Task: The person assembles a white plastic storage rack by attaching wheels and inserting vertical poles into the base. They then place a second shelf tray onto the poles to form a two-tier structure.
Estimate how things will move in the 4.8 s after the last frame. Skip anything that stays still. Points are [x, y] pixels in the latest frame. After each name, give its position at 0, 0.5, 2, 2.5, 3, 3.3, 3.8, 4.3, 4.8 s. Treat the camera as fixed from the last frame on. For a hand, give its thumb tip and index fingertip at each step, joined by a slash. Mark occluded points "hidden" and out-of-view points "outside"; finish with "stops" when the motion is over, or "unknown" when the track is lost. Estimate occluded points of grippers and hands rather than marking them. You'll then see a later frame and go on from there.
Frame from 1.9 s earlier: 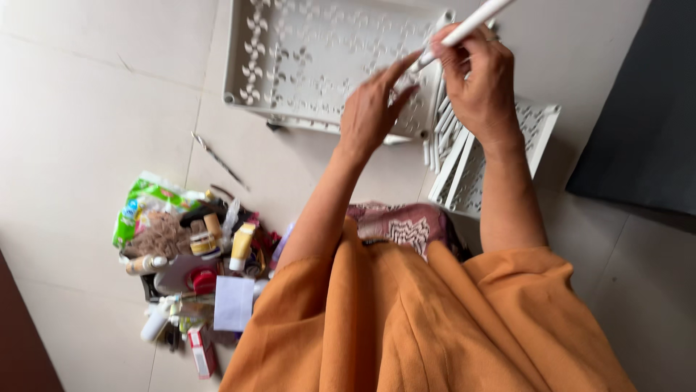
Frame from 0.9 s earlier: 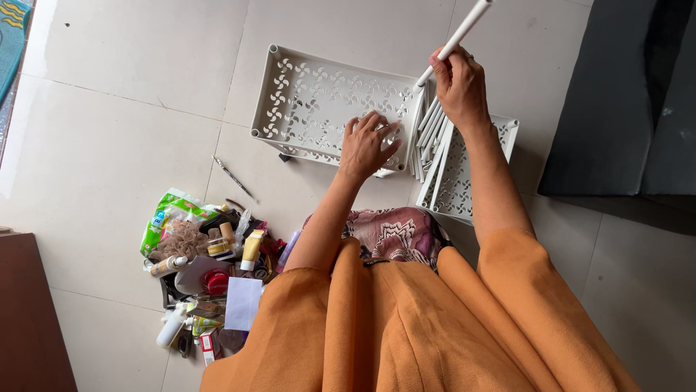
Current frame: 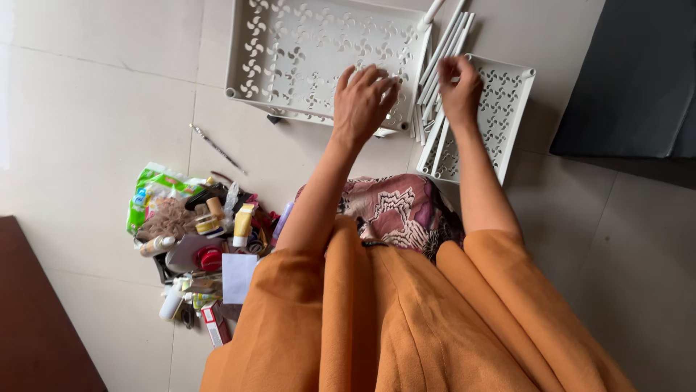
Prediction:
white wheeled rack base with perforated shelves: [324, 63] [320, 30] [320, 51] [330, 95] [323, 111] [323, 112] [326, 104] [324, 96] [325, 88]
white plastic pole: [432, 12] [432, 12] outside [426, 36] [422, 39] [420, 41] [416, 44] [405, 47] hidden
white plastic pole: hidden hidden [452, 66] [448, 133] [447, 152] [439, 153] [433, 152] [427, 143] [430, 122]
left hand: [397, 92]/[396, 81] [412, 116]/[417, 75] [407, 117]/[405, 106] [406, 157]/[406, 145] [403, 163]/[403, 150] [404, 164]/[402, 151] [403, 164]/[401, 152] [398, 154]/[398, 141] [403, 138]/[403, 126]
right hand: [440, 62]/[440, 67] [417, 97]/[418, 95] [413, 111]/[419, 102] [415, 154]/[417, 144] [410, 162]/[413, 155] [408, 163]/[413, 156] [407, 163]/[410, 154] [405, 150]/[405, 141] [409, 137]/[411, 124]

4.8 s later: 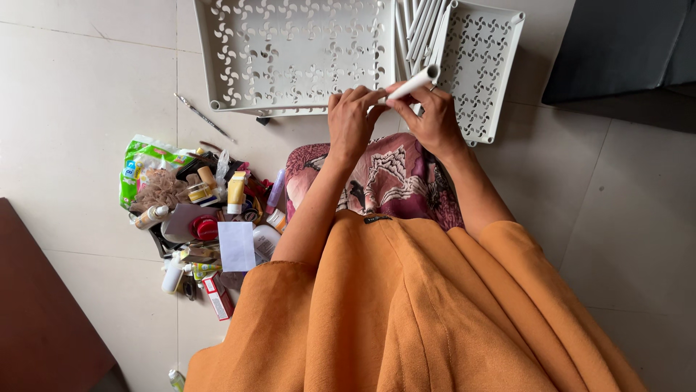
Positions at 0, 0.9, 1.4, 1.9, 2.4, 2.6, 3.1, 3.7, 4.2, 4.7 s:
white wheeled rack base with perforated shelves: [299, 54] [296, 20] outside [281, 5] [289, 17] [289, 25] [303, 40] [292, 49] [296, 43] [319, 49]
white plastic pole: [411, 85] outside outside outside outside hidden hidden hidden hidden hidden
white plastic pole: hidden hidden hidden hidden outside [445, 0] [353, 45] [332, 58] [334, 56] [432, 40]
left hand: [386, 105]/[385, 92] [398, 38]/[396, 19] outside [364, 12]/outside [320, 57]/[316, 53] [331, 69]/[319, 42] [311, 103]/[302, 74] [316, 100]/[311, 80] [325, 95]/[321, 74] [390, 76]/[378, 64]
right hand: [389, 103]/[391, 89] [418, 50]/[418, 46] [414, 85]/[416, 81] [407, 84]/[413, 80] [408, 48]/[413, 39] [397, 34]/[400, 24] [320, 84]/[320, 72] [310, 93]/[309, 80] [319, 89]/[323, 77] [417, 81]/[418, 79]

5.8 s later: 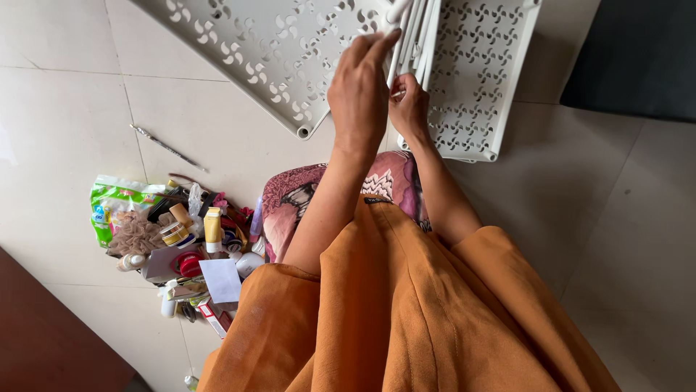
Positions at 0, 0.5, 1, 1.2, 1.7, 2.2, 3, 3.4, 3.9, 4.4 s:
white wheeled rack base with perforated shelves: [288, 52] [295, 52] [268, 67] [248, 75] [244, 97] [211, 81] [215, 72] [224, 74] [238, 77] [252, 59]
white plastic pole: hidden hidden hidden hidden hidden hidden hidden hidden [72, 29] outside
white plastic pole: [398, 11] [283, 49] [178, 84] [138, 97] [103, 103] [66, 109] [49, 108] [50, 84] [109, 96] [137, 78]
white plastic pole: hidden [431, 44] [420, 61] [396, 79] [352, 93] [354, 59] [356, 25] [368, 37] [381, 14] outside
left hand: [379, 67]/[391, 27] [352, 126]/[342, 85] [327, 113]/[313, 84] [328, 106]/[302, 60] [316, 126]/[297, 120] [321, 107]/[306, 105] [308, 86]/[298, 73] [122, 109]/[97, 100] [148, 118]/[142, 115] [166, 111]/[160, 87]
right hand: [383, 87]/[394, 86] [380, 89]/[392, 77] [318, 115]/[320, 104] [308, 120]/[309, 109] [304, 129]/[304, 119] [310, 109]/[313, 97] [325, 70]/[330, 58] [343, 66]/[344, 59] [357, 48]/[359, 45] [377, 9]/[378, 4]

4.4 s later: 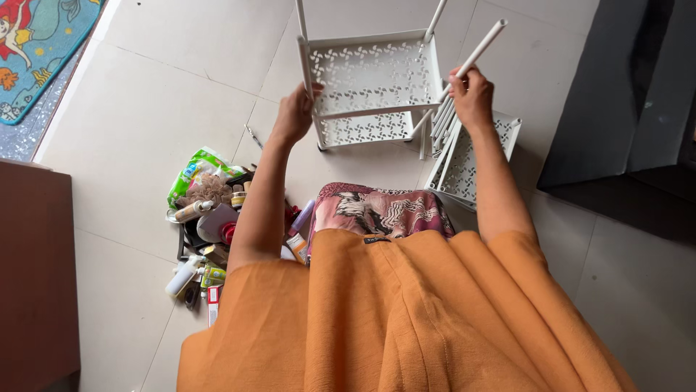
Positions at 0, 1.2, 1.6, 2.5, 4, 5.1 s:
white wheeled rack base with perforated shelves: [372, 82] [395, 87] [401, 89] [387, 103] [388, 110] [375, 146]
white plastic pole: [436, 19] [503, 50] [477, 74] [456, 81] hidden hidden
white plastic pole: [300, 20] [344, 5] [355, 22] [336, 35] [348, 111] [350, 95]
white plastic pole: [306, 71] [316, 105] [321, 96] [296, 115] [437, 130] [418, 137]
white plastic pole: [473, 60] [483, 156] [481, 151] [468, 158] hidden hidden
left hand: [308, 95]/[314, 80] [336, 46]/[338, 39] [342, 49]/[346, 42] [313, 106]/[307, 121] [346, 122]/[338, 149] [440, 189]/[442, 179]
right hand: [451, 76]/[451, 75] [462, 74]/[466, 76] [462, 79]/[464, 79] [456, 135]/[449, 139] [423, 130]/[423, 156] [460, 170]/[460, 166]

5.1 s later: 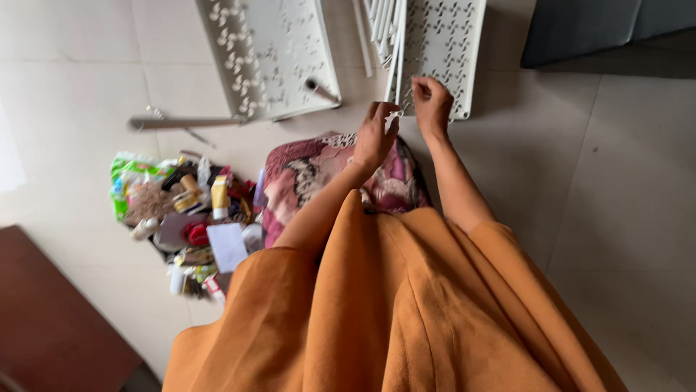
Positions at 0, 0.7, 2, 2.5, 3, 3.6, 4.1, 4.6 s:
white perforated shelf tray: [440, 52] [441, 32] [320, 95] [245, 78] [236, 76] [235, 80] [243, 75] [208, 59]
left hand: [394, 120]/[393, 107] [386, 92]/[389, 77] [226, 119]/[194, 67] [188, 122]/[165, 84] [194, 119]/[199, 90] [147, 98]/[153, 45] [160, 74]/[127, 35] [321, 83]/[308, 42]
right hand: [415, 83]/[414, 78] [429, 99]/[428, 87] [369, 163]/[375, 117] [293, 115]/[298, 104] [283, 101]/[287, 88] [278, 107]/[285, 97] [277, 112]/[292, 88] [323, 88]/[320, 59]

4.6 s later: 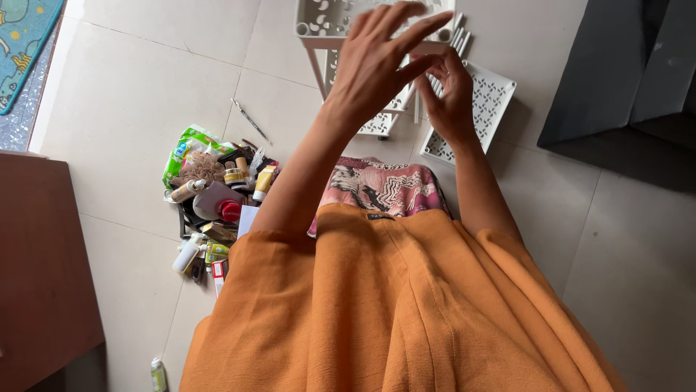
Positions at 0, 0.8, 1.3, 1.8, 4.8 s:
white wheeled rack base with perforated shelves: [375, 109] [375, 109] [368, 68] [328, 79] [373, 131]
white plastic pole: hidden hidden [324, 95] [248, 77] [308, 139]
white plastic pole: hidden hidden [434, 11] [418, 60] [464, 122]
white perforated shelf tray: [364, 16] [356, 17] [311, 12] [304, 17] [394, 54]
left hand: [427, 58]/[437, 22] [423, 61]/[432, 42] [315, 59]/[340, 23] unknown
right hand: [418, 73]/[422, 55] [410, 70]/[407, 66] [411, 49]/[411, 55] [426, 30]/[421, 31] [428, 38]/[437, 5]

